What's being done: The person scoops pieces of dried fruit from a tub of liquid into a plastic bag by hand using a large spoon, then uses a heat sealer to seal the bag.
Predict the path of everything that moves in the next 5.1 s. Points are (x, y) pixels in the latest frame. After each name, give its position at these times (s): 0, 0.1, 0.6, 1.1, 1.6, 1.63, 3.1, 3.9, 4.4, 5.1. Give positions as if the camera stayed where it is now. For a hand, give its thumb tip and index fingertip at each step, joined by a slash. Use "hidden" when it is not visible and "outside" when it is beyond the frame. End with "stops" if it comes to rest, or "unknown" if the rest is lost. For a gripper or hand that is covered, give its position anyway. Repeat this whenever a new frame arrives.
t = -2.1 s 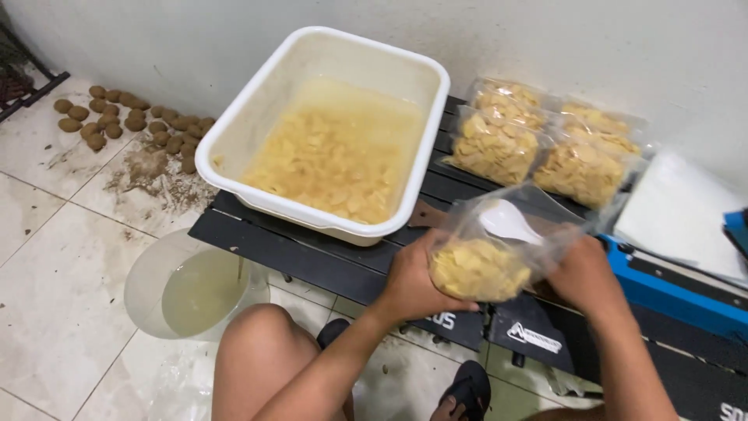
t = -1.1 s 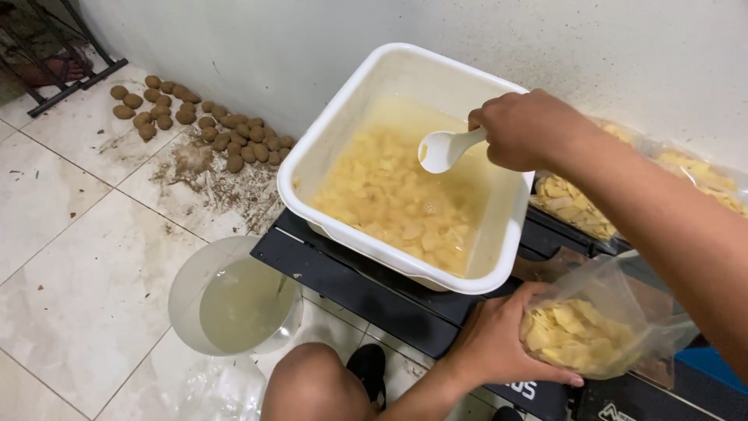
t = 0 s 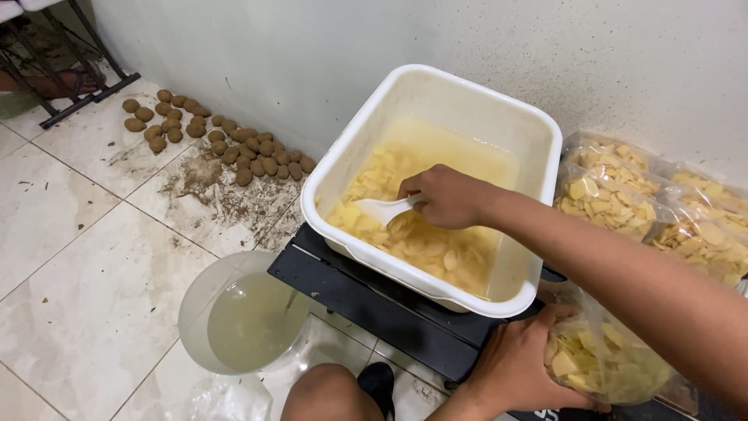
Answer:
clear plastic bag of yellow slices: (605, 353) (607, 356) (605, 357) (605, 356) (613, 366) (613, 367) (608, 374) (609, 357) stops
white plastic spoon: (388, 210) (388, 217) (394, 222) (393, 227) (385, 231) (385, 231) (381, 225) (403, 213) (435, 224) (432, 235)
left hand: (597, 407)/(571, 311) (599, 413)/(572, 313) (568, 412)/(556, 320) (573, 411)/(555, 319) outside/(567, 330) outside/(566, 330) (588, 414)/(567, 343) (587, 413)/(560, 323) stops
right hand: (427, 205)/(407, 205) (425, 212)/(405, 209) (443, 213)/(423, 214) (436, 222)/(421, 220) (422, 228)/(410, 225) (421, 228)/(409, 225) (434, 237)/(415, 226) (451, 216)/(436, 215) (485, 221)/(464, 214) (480, 235)/(460, 229)

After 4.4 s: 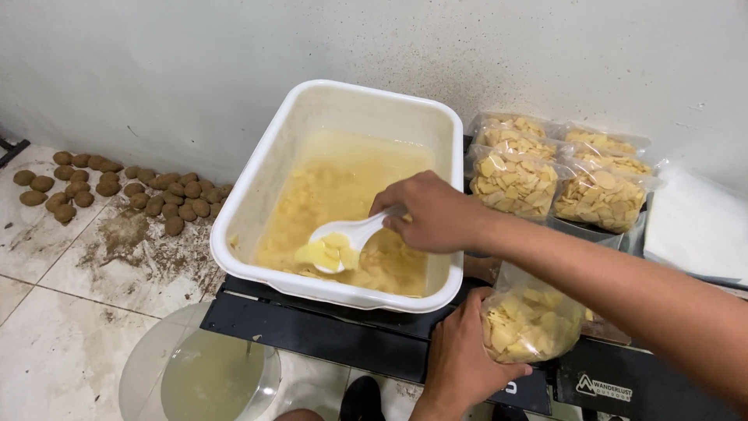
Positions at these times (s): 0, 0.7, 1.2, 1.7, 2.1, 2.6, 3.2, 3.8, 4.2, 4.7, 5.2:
clear plastic bag of yellow slices: (533, 313) (534, 316) (542, 306) (560, 329) (539, 325) (518, 317) (537, 311) (557, 306) (555, 309) (565, 330) (561, 316)
white plastic spoon: (354, 234) (353, 245) (406, 211) (579, 229) (621, 313) (636, 323) (613, 302) (598, 293) (610, 288) (631, 300) (630, 302)
left hand: (523, 372)/(490, 297) (524, 374)/(491, 298) (527, 375)/(499, 299) (534, 372)/(520, 312) (527, 376)/(516, 308) (523, 377)/(501, 305) (520, 376)/(529, 275) (539, 374)/(538, 293) (540, 377)/(544, 285) (566, 402)/(548, 318) (564, 391)/(534, 316)
right hand: (398, 221)/(380, 218) (396, 235)/(379, 233) (455, 206)/(437, 201) (629, 239)/(626, 235) (660, 325)/(656, 317) (673, 338)/(676, 330) (646, 317)/(647, 308) (630, 306)/(630, 300) (646, 302)/(646, 302) (666, 313)/(665, 305) (660, 322)/(665, 306)

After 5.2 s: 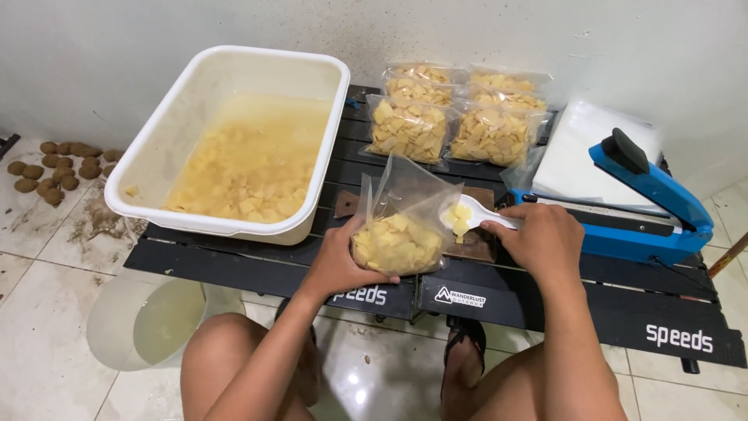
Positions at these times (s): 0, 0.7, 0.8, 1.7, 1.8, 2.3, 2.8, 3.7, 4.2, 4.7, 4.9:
clear plastic bag of yellow slices: (400, 226) (398, 223) (398, 225) (387, 236) (384, 235) (373, 230) (369, 230) (375, 230) (373, 226) (376, 230) (390, 227)
white plastic spoon: (475, 214) (515, 190) (532, 177) (428, 218) (423, 221) (405, 212) (399, 216) (399, 214) (403, 215) (482, 209) (523, 173)
left hand: (395, 285)/(381, 228) (391, 278)/(376, 225) (388, 279)/(375, 225) (350, 237)/(351, 227) (347, 232)/(349, 229) (333, 225)/(338, 222) (334, 227)/(337, 224) (340, 235)/(345, 225) (336, 233)/(339, 230) (326, 240)/(336, 231) (327, 242)/(337, 232)
right hand: (494, 227)/(504, 215) (527, 205)/(540, 200) (542, 193)/(556, 188) (418, 223)/(442, 193) (413, 224)/(433, 190) (393, 211)/(395, 182) (384, 211)/(388, 188) (390, 203)/(388, 181) (403, 209)/(400, 183) (486, 213)/(497, 185) (531, 184)/(540, 180)

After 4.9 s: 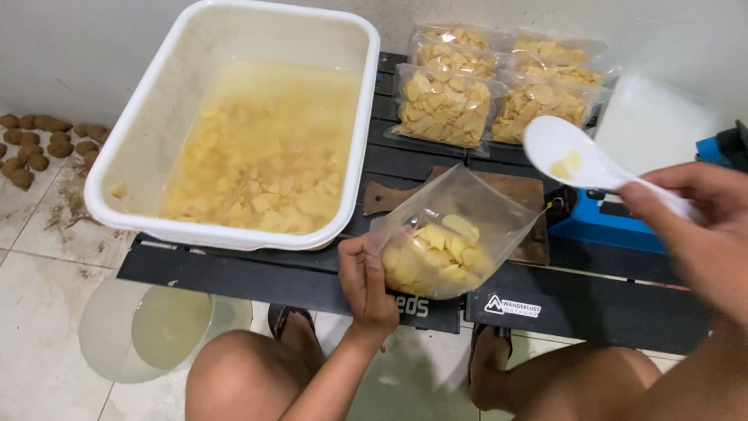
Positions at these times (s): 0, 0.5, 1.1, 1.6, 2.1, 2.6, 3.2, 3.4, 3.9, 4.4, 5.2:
clear plastic bag of yellow slices: (448, 240) (449, 244) (443, 251) (444, 256) (435, 250) (434, 246) (418, 248) (422, 250) (434, 256) (433, 248) (418, 254)
white plastic spoon: (590, 166) (452, 179) (459, 179) stops
blue vegetable peeler: hidden hidden hidden hidden hidden hidden (520, 28) (547, 144) (555, 231) (539, 231) (564, 221)
left hand: (372, 259)/(379, 243) (372, 261)/(382, 248) (362, 256)/(374, 250) (362, 264)/(369, 264) (362, 255)/(372, 254) (366, 252)/(374, 231) (362, 255)/(369, 240) (377, 275)/(369, 237) (376, 259)/(384, 256) (445, 313)/(403, 216) (444, 315)/(406, 245)
right hand: (630, 191)/(636, 184) (494, 182)/(506, 176) (370, 63)/(386, 65) (369, 67)/(375, 67) (374, 72)/(377, 72) (367, 45)/(376, 48) (505, 67)/(519, 60) (551, 180)/(536, 163) (513, 267)/(535, 252) (492, 284)/(525, 257) (578, 218)/(559, 239)

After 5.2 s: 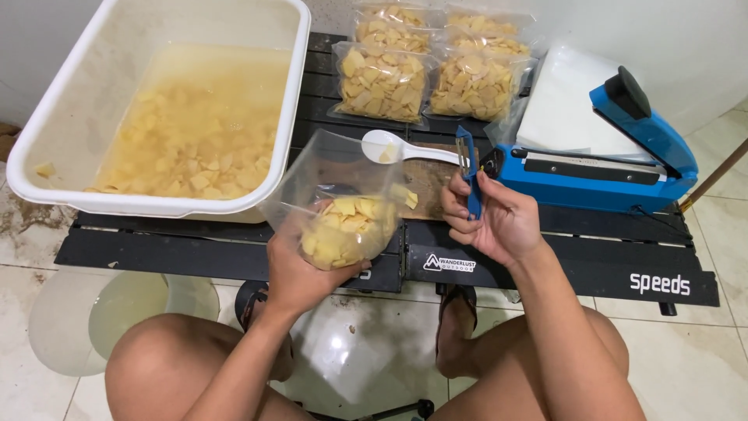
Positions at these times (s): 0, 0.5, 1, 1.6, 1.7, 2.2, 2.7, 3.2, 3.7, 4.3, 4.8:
clear plastic bag of yellow slices: (341, 210) (333, 208) (338, 190) (371, 200) (373, 197) (363, 193) (360, 199) (356, 199) (361, 208) (355, 202) (363, 200)
blue vegetable peeler: (470, 170) (452, 169) (422, 168) (487, 129) (481, 134) (478, 152) (463, 152) (454, 139) (269, 17) (481, 177) (486, 190)
left hand: (367, 266)/(330, 203) (370, 254)/(316, 201) (380, 233)/(318, 185) (389, 258)/(352, 199) (390, 255)/(355, 195) (368, 240)/(354, 186) (353, 245)/(354, 191) (357, 267)/(349, 190) (346, 264)/(347, 200) (354, 251)/(345, 197) (272, 208)/(314, 212)
right hand: (481, 165)/(467, 187) (441, 191)/(450, 193) (411, 199)/(431, 190) (459, 168)/(479, 157) (459, 174)/(479, 162) (463, 194)/(485, 184) (461, 189)/(475, 180) (443, 187)/(461, 172) (271, 85)/(293, 58) (431, 210)/(473, 200) (428, 213)/(476, 214)

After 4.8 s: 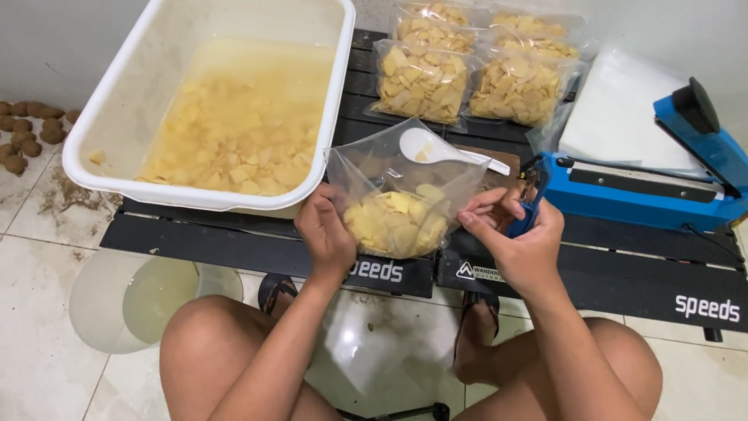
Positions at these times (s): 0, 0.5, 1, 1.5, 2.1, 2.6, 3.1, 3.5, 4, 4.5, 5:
clear plastic bag of yellow slices: (400, 199) (400, 201) (402, 205) (388, 202) (379, 211) (379, 210) (381, 211) (376, 206) stops
blue vegetable peeler: (529, 196) (544, 197) (540, 200) (495, 188) (507, 166) outside (410, 76) (466, 207) (487, 206) (474, 196) (463, 185)
left hand: (309, 202)/(348, 208) (316, 181)/(339, 212) (383, 227)/(354, 189) (390, 264)/(374, 194) (369, 268)/(361, 197) (358, 262)/(354, 192) (361, 264)/(355, 194) (370, 261)/(360, 190) stops
right hand: (465, 216)/(517, 220) (474, 213)/(524, 228) (476, 213)/(521, 229) (480, 220)/(506, 220) (475, 208)/(495, 202) (290, 75)/(319, 38) (417, 80)/(429, 113) (469, 206)/(466, 225) (491, 207)/(491, 203) (482, 203)/(483, 197) (471, 196)/(471, 184)

